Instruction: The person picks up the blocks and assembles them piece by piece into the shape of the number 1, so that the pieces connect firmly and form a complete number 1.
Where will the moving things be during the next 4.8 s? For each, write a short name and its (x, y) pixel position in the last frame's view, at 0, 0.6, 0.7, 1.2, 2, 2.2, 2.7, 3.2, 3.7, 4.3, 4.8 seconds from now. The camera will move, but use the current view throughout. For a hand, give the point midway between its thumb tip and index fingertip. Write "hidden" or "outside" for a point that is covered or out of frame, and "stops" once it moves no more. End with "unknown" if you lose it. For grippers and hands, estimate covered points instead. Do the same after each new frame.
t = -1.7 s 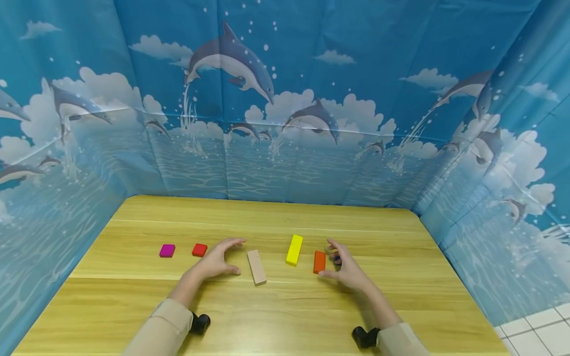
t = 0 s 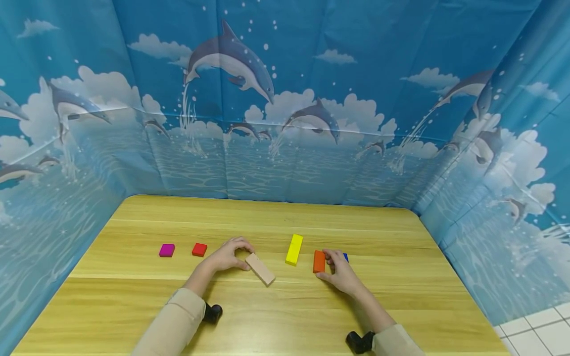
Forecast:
long natural wood block: (260, 269) (261, 269) (260, 269) (261, 269) (260, 269) (261, 274) (264, 288) (268, 305) (270, 313) stops
left hand: (262, 260) (261, 262) (261, 262) (260, 262) (260, 265) (259, 269) (259, 288) (264, 305) (267, 314) stops

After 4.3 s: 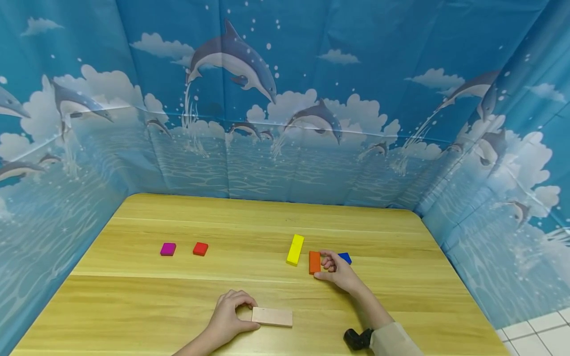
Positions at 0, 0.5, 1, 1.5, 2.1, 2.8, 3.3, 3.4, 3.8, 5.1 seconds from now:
orange rectangular block: (314, 262) (314, 263) (316, 259) (303, 263) (280, 281) (275, 287) (273, 290) stops
right hand: (326, 263) (325, 263) (326, 260) (313, 264) (292, 281) (286, 287) stops

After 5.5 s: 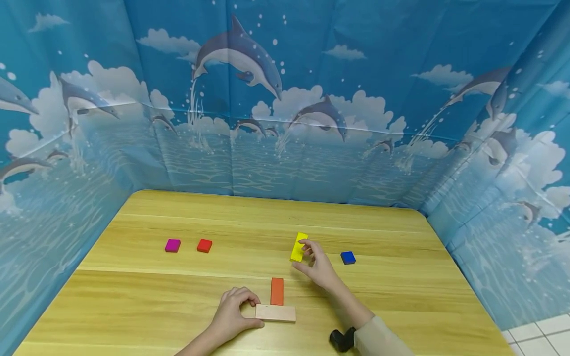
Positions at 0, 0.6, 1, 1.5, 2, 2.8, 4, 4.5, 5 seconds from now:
long yellow block: (299, 247) (298, 247) (299, 247) (299, 247) (299, 247) (299, 249) (281, 254) stops
right hand: (304, 254) (309, 247) (310, 246) (310, 247) (310, 248) (310, 250) (292, 252) (290, 255) (290, 250)

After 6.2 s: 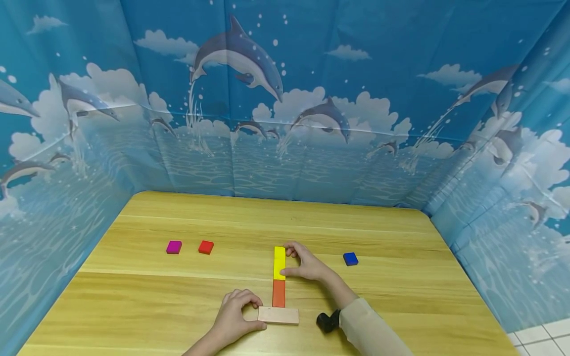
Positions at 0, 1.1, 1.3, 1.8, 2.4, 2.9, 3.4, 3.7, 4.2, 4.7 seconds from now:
right hand: (291, 258) (299, 246) (307, 241) (333, 241) (358, 247) (362, 254) stops

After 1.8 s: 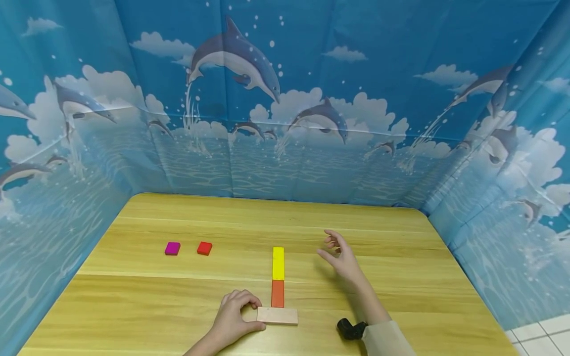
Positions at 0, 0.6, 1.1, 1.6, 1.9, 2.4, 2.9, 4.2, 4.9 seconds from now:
blue square block: (349, 258) (349, 258) (349, 258) (349, 258) (349, 258) (349, 258) (347, 254) (307, 233) (287, 236)
right hand: (331, 241) (356, 247) (361, 254) (360, 256) (360, 256) (359, 257) (358, 254) (318, 232) (297, 235)

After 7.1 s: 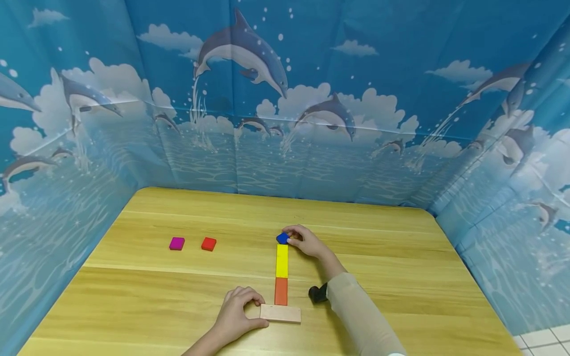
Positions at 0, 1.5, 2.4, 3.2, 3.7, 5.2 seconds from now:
left hand: (276, 315) (254, 287) (195, 249) (181, 243) stops

